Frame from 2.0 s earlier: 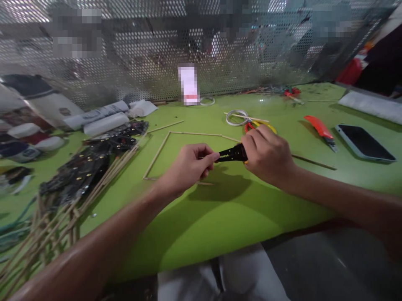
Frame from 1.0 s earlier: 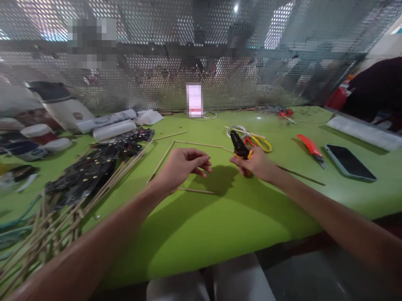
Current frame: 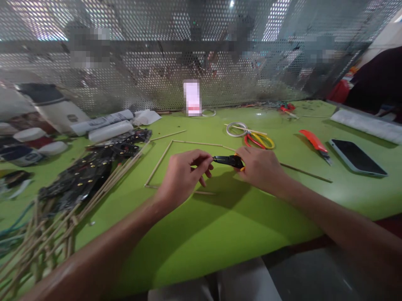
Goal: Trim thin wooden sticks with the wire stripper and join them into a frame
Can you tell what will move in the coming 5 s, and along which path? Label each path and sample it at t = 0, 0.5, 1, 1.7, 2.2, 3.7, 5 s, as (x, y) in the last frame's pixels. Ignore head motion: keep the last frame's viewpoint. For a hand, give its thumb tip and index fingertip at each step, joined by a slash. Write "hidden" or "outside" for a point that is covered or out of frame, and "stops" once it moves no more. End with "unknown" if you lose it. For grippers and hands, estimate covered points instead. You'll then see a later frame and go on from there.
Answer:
black wire stripper with orange handles: (236, 162) (236, 162) (237, 162) (237, 163) (236, 164) (249, 182) (249, 194)
left hand: (213, 161)/(214, 164) (214, 161)/(214, 165) (215, 162)/(213, 166) (213, 164)/(211, 168) (215, 166)/(212, 171) (212, 193)/(208, 193) (220, 188)/(220, 192)
right hand: (239, 164)/(239, 159) (240, 164)/(239, 158) (245, 162)/(241, 158) (245, 164)/(241, 160) (243, 166)/(240, 162) (241, 195)/(251, 176) (244, 204)/(256, 190)

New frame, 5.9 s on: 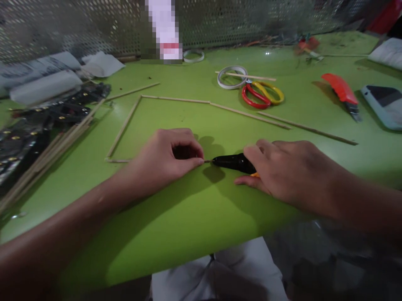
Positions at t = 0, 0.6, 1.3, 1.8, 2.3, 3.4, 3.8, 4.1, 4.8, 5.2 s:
black wire stripper with orange handles: (243, 164) (241, 163) (234, 161) (229, 159) (228, 159) (239, 148) (225, 152) (224, 152) (293, 133) (338, 122)
left hand: (201, 160)/(203, 163) (203, 159)/(203, 163) (206, 159)/(203, 161) (207, 159)/(204, 161) (205, 158)/(204, 161) (210, 159)/(208, 155) (213, 152)/(210, 151) (209, 147)/(211, 148) (200, 157)/(200, 163) (197, 143)/(194, 140)
right hand: (236, 175)/(252, 156) (236, 174)/(249, 153) (234, 171)/(244, 156) (233, 164)/(238, 155) (232, 163)/(241, 151) (242, 154)/(250, 161) (228, 153)/(247, 174) (225, 154)/(246, 169) (271, 149)/(274, 127) (296, 135)/(298, 123)

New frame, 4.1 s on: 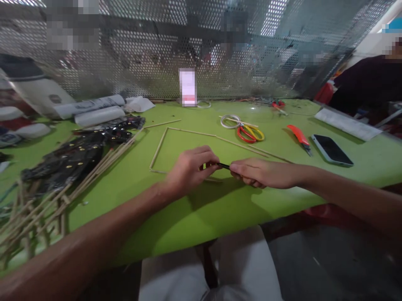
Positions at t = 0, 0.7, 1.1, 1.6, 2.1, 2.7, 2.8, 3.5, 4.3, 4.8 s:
black wire stripper with orange handles: (228, 167) (266, 160) (287, 155) (294, 153) (253, 170) (243, 176) (243, 176) (243, 178) stops
left hand: (220, 164)/(220, 165) (210, 172)/(210, 176) (208, 162)/(206, 160) (210, 163)/(205, 159) (217, 161)/(215, 161) (224, 174)/(219, 174) (224, 175)/(219, 174) (223, 178)/(218, 178) (222, 177)/(227, 179) (223, 180)/(229, 182)
right hand: (229, 168)/(241, 179) (255, 168)/(256, 155) (267, 160)/(269, 154) (273, 159)/(279, 168) (253, 174)/(251, 169) (253, 183)/(243, 173) (254, 183)/(243, 173) (254, 184)/(243, 176) (252, 186)/(243, 179) (253, 186)/(244, 181)

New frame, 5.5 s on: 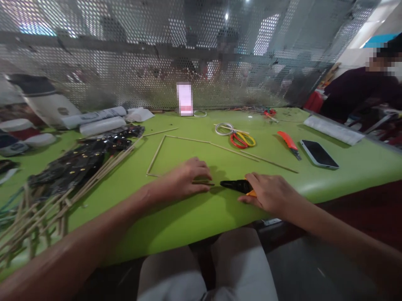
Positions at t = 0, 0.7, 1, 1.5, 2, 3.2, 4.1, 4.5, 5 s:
black wire stripper with orange handles: (243, 186) (236, 182) (236, 179) (236, 181) (234, 181) (236, 182) (234, 181) stops
left hand: (212, 188)/(211, 183) (207, 178)/(206, 179) stops
right hand: (237, 196)/(249, 185) (236, 193)/(234, 176) (236, 189)/(235, 173) (236, 189)/(233, 175) (237, 189)/(232, 176) (238, 192)/(232, 173) (235, 186)/(241, 180) (238, 188)/(240, 180) (234, 188)/(239, 177)

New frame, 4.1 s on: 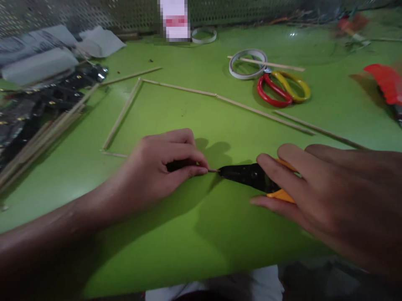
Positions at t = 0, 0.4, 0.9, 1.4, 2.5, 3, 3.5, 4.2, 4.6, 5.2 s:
black wire stripper with orange handles: (259, 177) (255, 181) (256, 177) (254, 178) (258, 176) (256, 176) (256, 175) (253, 175) (259, 175) (267, 175)
bent frame of thin wooden sticks: (170, 86) (166, 85) (161, 82) (160, 79) (158, 77) (157, 76) (153, 75) (154, 75) (153, 75) (150, 69)
left hand: (204, 165)/(209, 170) (204, 165)/(209, 169) (206, 164)/(206, 170) (207, 162)/(207, 169) (204, 167)/(205, 172) (205, 169)/(207, 174) (203, 168)/(207, 173) (203, 167)/(207, 174) (204, 171)/(209, 178) (202, 168)/(220, 164)
right hand: (260, 194)/(272, 173) (266, 197)/(272, 176) (257, 195)/(268, 169) (255, 189)/(264, 164) (252, 194)/(265, 170) (250, 193)/(263, 170) (250, 189)/(263, 167) (248, 191)/(266, 183) unknown

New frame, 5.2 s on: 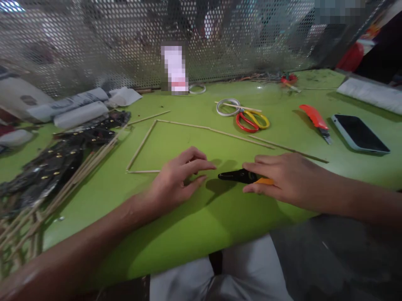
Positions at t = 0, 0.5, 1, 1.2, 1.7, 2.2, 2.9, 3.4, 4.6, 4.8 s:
black wire stripper with orange handles: (246, 176) (241, 181) (246, 170) (251, 160) (251, 161) (248, 162) (249, 163) (240, 171) (246, 167) (254, 161)
left hand: (205, 174)/(216, 171) (208, 179)/(211, 181) (204, 172)/(206, 174) (202, 173)/(209, 174) (205, 177)/(207, 180) (201, 180)/(208, 177) (203, 169)/(205, 172) (209, 177)/(204, 181) (202, 174)/(202, 178) (202, 174)/(200, 181)
right hand: (244, 187)/(240, 170) (240, 190)/(229, 179) (243, 181)/(238, 163) (245, 173)/(241, 156) (247, 171)/(243, 155) (244, 174)/(240, 155) (243, 175)/(242, 156) (244, 170)/(242, 162) (252, 163)/(250, 158) (248, 174)/(249, 150)

